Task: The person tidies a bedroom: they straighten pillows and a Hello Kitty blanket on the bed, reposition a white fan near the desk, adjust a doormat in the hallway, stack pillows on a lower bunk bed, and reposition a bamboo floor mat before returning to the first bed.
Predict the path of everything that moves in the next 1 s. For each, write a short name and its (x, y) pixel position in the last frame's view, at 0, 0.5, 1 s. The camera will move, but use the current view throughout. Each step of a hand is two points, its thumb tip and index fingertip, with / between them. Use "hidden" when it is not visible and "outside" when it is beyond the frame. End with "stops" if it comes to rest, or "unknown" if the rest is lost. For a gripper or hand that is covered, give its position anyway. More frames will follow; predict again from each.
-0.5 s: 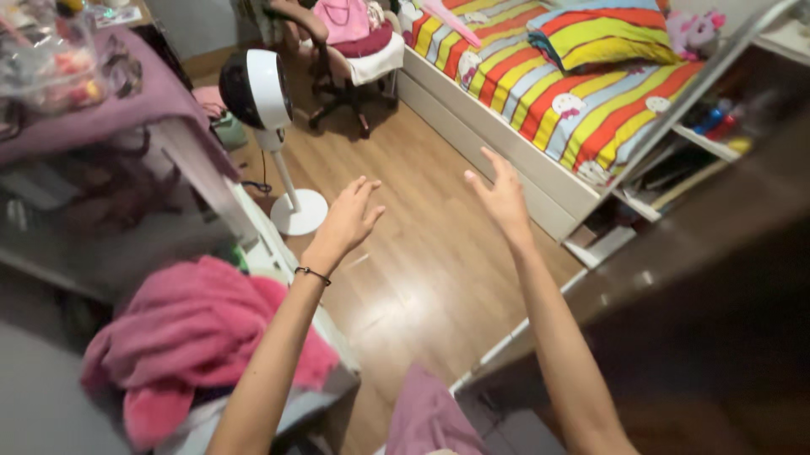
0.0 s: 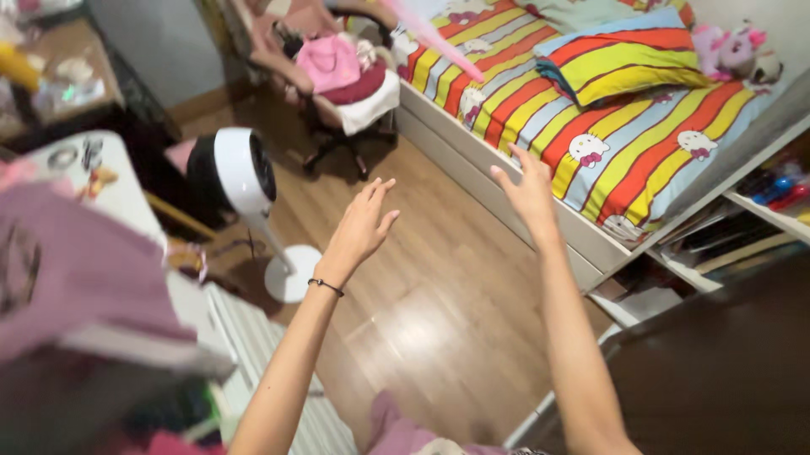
left hand: (395, 214)/(388, 181) (456, 123)/(459, 97) (513, 65)/(517, 44)
right hand: (491, 168)/(511, 141) (540, 128)/(560, 105) (573, 61)/(588, 39)

